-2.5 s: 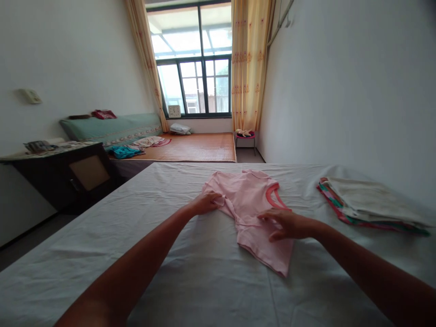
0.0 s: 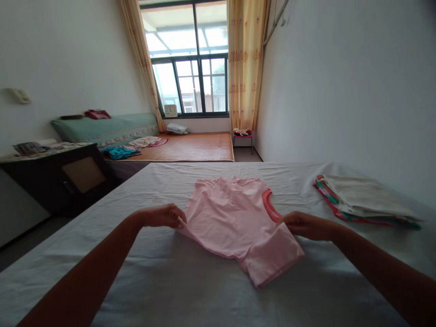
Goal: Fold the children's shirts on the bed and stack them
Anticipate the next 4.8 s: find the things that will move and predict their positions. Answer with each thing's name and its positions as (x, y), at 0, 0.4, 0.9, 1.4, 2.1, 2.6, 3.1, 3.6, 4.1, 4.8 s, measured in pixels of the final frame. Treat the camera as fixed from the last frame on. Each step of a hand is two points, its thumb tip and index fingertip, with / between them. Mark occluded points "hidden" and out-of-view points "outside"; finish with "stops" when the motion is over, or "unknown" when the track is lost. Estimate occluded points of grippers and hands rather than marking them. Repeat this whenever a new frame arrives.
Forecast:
pink shirt with coral collar: (233, 223) (231, 203) (230, 206) (229, 210) (228, 211) (227, 211) (227, 206) (229, 204) (229, 201) (232, 201)
left hand: (183, 227)/(187, 228) (192, 203)/(193, 201) (183, 223)/(189, 220) (197, 185)/(197, 179) (200, 183)/(199, 184) (197, 184)/(197, 182) (199, 185)/(202, 184) (196, 217)/(195, 217) (197, 202)/(196, 205) (211, 197)/(211, 200)
right hand: (280, 228)/(279, 239) (273, 204)/(275, 208) (272, 213)/(271, 213) (260, 185)/(262, 187) (248, 180)/(255, 181) (249, 177)/(253, 177) (256, 189)/(255, 190) (268, 207)/(269, 212) (259, 191)/(258, 188) (264, 200)/(262, 189)

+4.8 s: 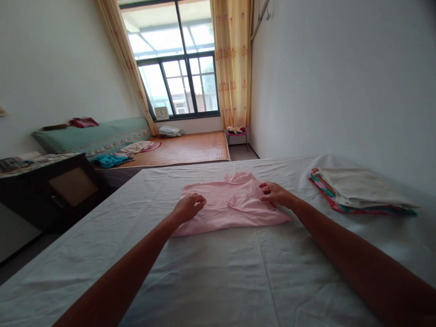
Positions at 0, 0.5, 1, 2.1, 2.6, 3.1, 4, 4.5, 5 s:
left hand: (205, 202)/(206, 205) (230, 201)/(234, 199) (237, 207)/(243, 208) (190, 185)/(193, 184) (185, 211)/(193, 206) (234, 222)/(235, 213) (224, 205)/(226, 204) (227, 204)/(226, 204) (225, 205)/(226, 199)
right hand: (260, 200)/(258, 189) (264, 197)/(260, 199) (260, 209)/(252, 211) (244, 173)/(244, 171) (269, 214)/(259, 199) (261, 209)/(257, 211) (261, 200)/(259, 207) (264, 202)/(259, 197) (263, 202)/(261, 200)

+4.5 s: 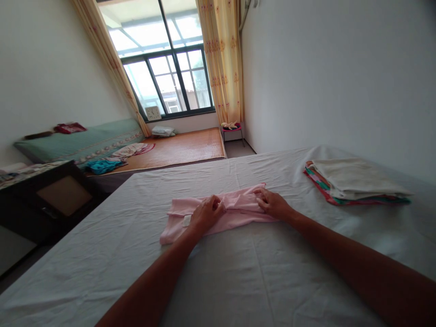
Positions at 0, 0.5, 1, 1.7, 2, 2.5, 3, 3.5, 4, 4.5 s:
pink shirt with coral collar: (225, 212) (223, 212) (221, 213) (221, 213) (221, 213) (216, 215) (234, 209) (248, 204) stops
left hand: (221, 206)/(220, 206) (219, 206)/(220, 200) (236, 220)/(236, 203) (226, 211)/(223, 200) (196, 201)/(195, 195) (179, 216)/(172, 219) unknown
right hand: (258, 200)/(254, 195) (257, 200)/(255, 199) (248, 208)/(246, 199) (253, 202)/(247, 193) (251, 213)/(241, 206) (253, 210)/(244, 203) (277, 182)/(269, 179) (279, 178)/(269, 174) (259, 200)/(257, 190) (258, 195)/(260, 180)

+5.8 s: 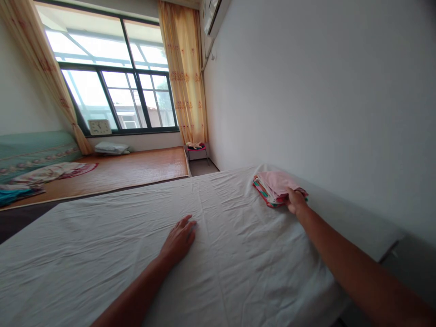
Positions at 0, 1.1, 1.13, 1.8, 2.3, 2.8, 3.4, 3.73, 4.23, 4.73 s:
pink shirt with coral collar: (279, 182) (276, 180) (276, 181) (274, 179) (260, 175) (199, 195) outside outside outside outside
off-white shirt: (274, 194) (274, 194) (274, 194) (281, 195) (275, 176) (211, 195) (51, 271) (43, 268) (58, 275) outside
orange cartoon-print shirt: hidden hidden hidden hidden hidden (216, 179) (68, 279) (75, 279) stops
green and pink striped shirt: (264, 193) (264, 193) (264, 193) (285, 195) (270, 192) (221, 199) (103, 254) (110, 252) (111, 257) (124, 217)
coral red shirt with lettering: (269, 203) (269, 203) (269, 203) (277, 202) (281, 193) (231, 191) (59, 226) (62, 235) (32, 252) (32, 252)
left hand: (193, 231)/(197, 224) (195, 229)/(200, 222) (195, 229)/(200, 222) (234, 205)/(236, 201) (266, 183)/(268, 180) (205, 203)/(204, 198) outside outside (61, 265)/(64, 267) unknown
right hand: (286, 186)/(283, 183) (281, 180)/(279, 175) (284, 180)/(283, 174) (289, 176)/(286, 182) (275, 175)/(267, 181) (228, 198)/(221, 187) (107, 182)/(112, 186) (135, 178)/(139, 180) (94, 247)/(95, 252) (104, 171)/(108, 170)

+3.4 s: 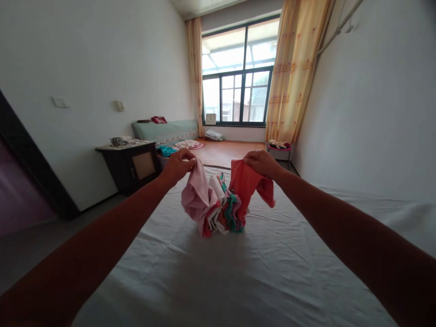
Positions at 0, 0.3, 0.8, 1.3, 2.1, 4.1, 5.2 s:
pink shirt with coral collar: (198, 197) (181, 200) (177, 222) stops
off-white shirt: (217, 204) (208, 199) (211, 207) (194, 202) (160, 193) (191, 221) (191, 221)
orange cartoon-print shirt: (223, 214) (220, 215) (220, 215) (220, 215) (209, 210) (188, 222) (180, 217)
green and pink striped shirt: (232, 209) (231, 209) (231, 213) (250, 190) (227, 202) stops
coral red shirt with lettering: (248, 183) (243, 189) (248, 195) (248, 195) (248, 195) (207, 178) (197, 187)
left hand: (197, 160)/(194, 159) (178, 176)/(175, 175) (211, 201)/(210, 203) unknown
right hand: (244, 159)/(245, 163) (256, 162)/(257, 165) (223, 200)/(222, 204) (246, 151)/(246, 150) (211, 207)/(210, 208) (211, 145)/(209, 138) (222, 189)/(225, 188)

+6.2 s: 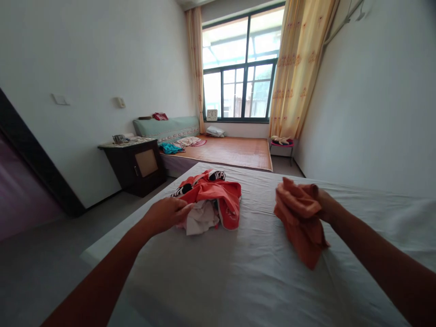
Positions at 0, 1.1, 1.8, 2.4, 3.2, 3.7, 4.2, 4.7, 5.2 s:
orange cartoon-print shirt: (301, 218) (276, 211) (309, 210) (297, 199) (300, 201) (295, 210) (337, 237) (320, 235) (317, 236)
left hand: (195, 210)/(185, 220) (250, 190)/(250, 189) (262, 200)/(260, 192) (259, 210)/(262, 204) (263, 206)/(266, 209) (276, 214)/(279, 212) (280, 225)/(279, 229) (267, 213)/(266, 203) unknown
right hand: (290, 188)/(290, 187) (312, 229)/(307, 218) (352, 211)/(346, 197) (321, 182)/(310, 182) (345, 199)/(344, 199) (323, 209)/(311, 201) (417, 282)/(420, 285) (422, 245)/(425, 239) (358, 204)/(360, 200)

